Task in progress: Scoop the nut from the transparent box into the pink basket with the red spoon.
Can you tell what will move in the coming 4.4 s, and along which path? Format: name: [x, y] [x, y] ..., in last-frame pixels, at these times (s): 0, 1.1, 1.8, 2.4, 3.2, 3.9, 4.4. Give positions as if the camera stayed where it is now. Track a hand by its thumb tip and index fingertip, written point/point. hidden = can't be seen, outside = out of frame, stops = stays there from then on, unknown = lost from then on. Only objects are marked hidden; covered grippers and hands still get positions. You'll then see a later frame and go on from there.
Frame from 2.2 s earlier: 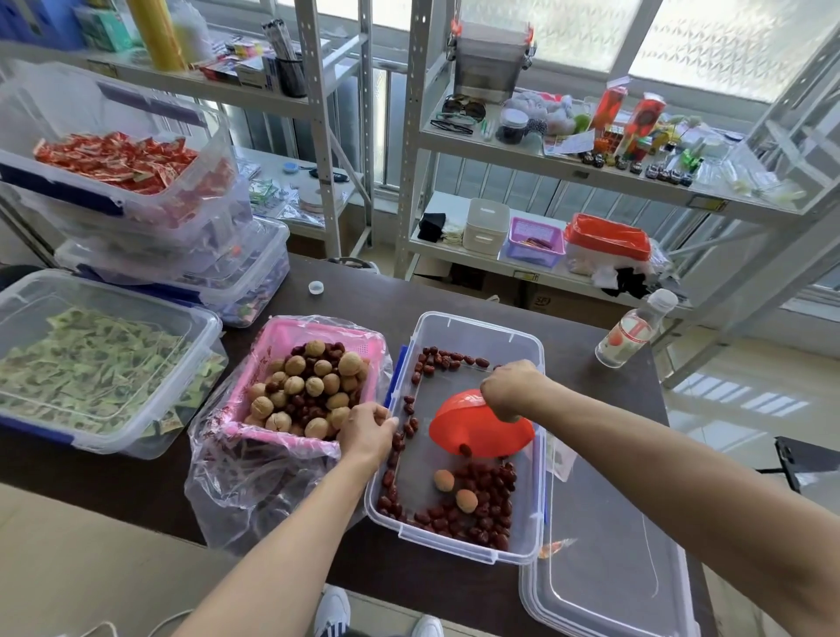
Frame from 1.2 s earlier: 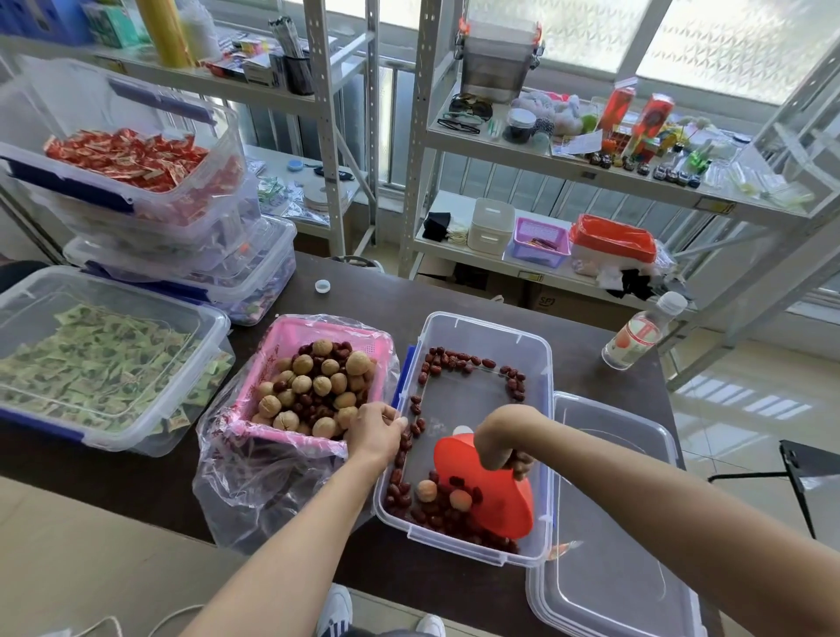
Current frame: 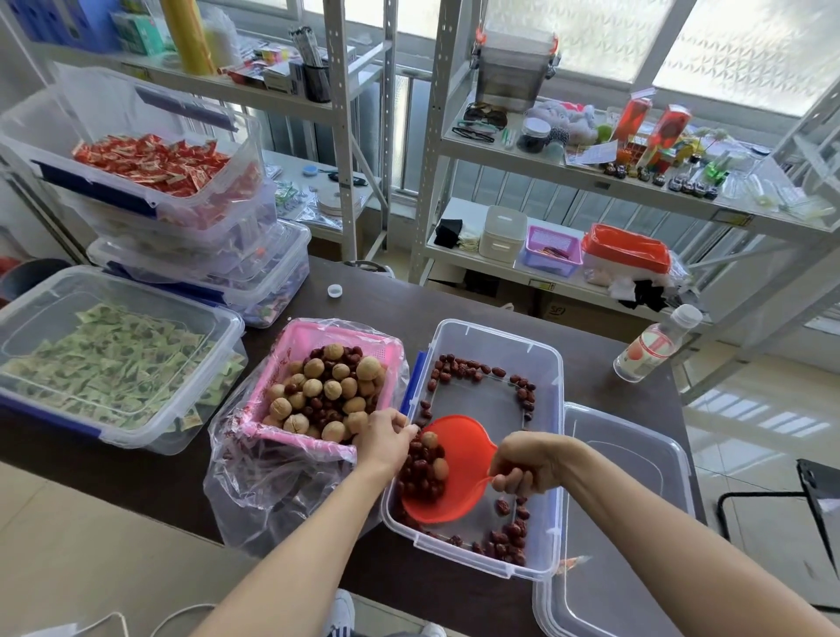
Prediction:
red plastic scoop: [453, 469] [478, 382] [363, 359] [311, 346] [425, 325] [483, 427] [479, 437]
scoopful of walnuts and red dates: [424, 468] [450, 373] [355, 360] [320, 390] stops
left hand: [417, 424]/[411, 429] [405, 427]/[404, 425] [327, 443]/[332, 440] [316, 444]/[323, 447] [368, 443]/[373, 442] [401, 448]/[415, 438] [413, 434]/[422, 426]
right hand: [499, 475]/[493, 479] [518, 419]/[523, 426] [411, 391]/[399, 392] [374, 371]/[350, 317] [449, 366]/[448, 345] [482, 460]/[475, 479] [485, 473]/[506, 484]

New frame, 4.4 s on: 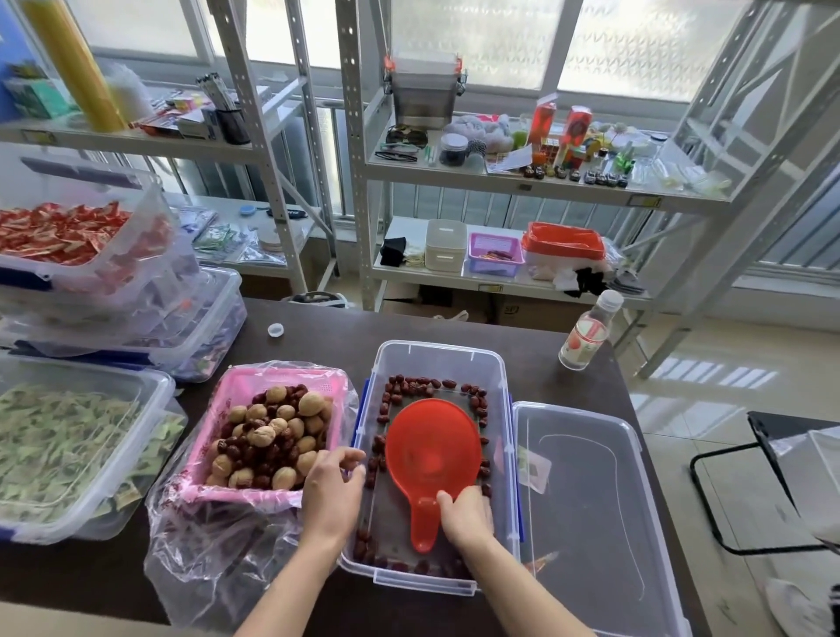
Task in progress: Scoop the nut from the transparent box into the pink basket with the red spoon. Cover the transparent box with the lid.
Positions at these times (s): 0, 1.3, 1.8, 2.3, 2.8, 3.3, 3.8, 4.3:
clear plastic box lid: [588, 519] [606, 533] [599, 533] [622, 534] [660, 495] [572, 437] [447, 444] [430, 462]
left hand: [360, 466]/[367, 456] [581, 477]/[555, 471] unknown
right hand: [442, 490]/[467, 496] [674, 507]/[675, 502] [660, 530]/[665, 539] [671, 537]/[674, 543] [732, 491]/[725, 491] [638, 419]/[639, 424] [512, 423]/[529, 433] [498, 450]/[517, 456]

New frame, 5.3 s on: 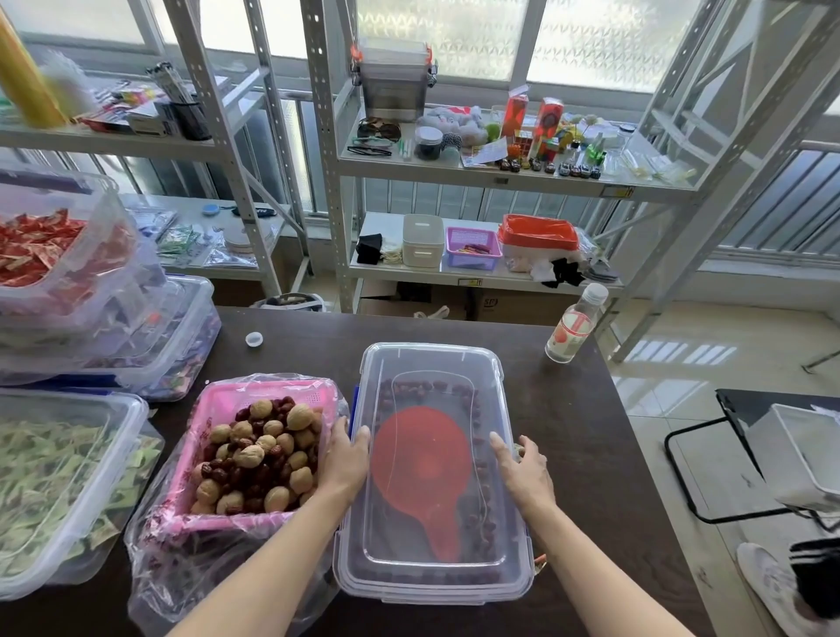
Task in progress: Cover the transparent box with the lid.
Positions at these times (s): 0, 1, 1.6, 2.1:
left hand: [365, 429]/[347, 417] [366, 442]/[349, 421] [377, 442]/[349, 422] [376, 443]/[349, 422]

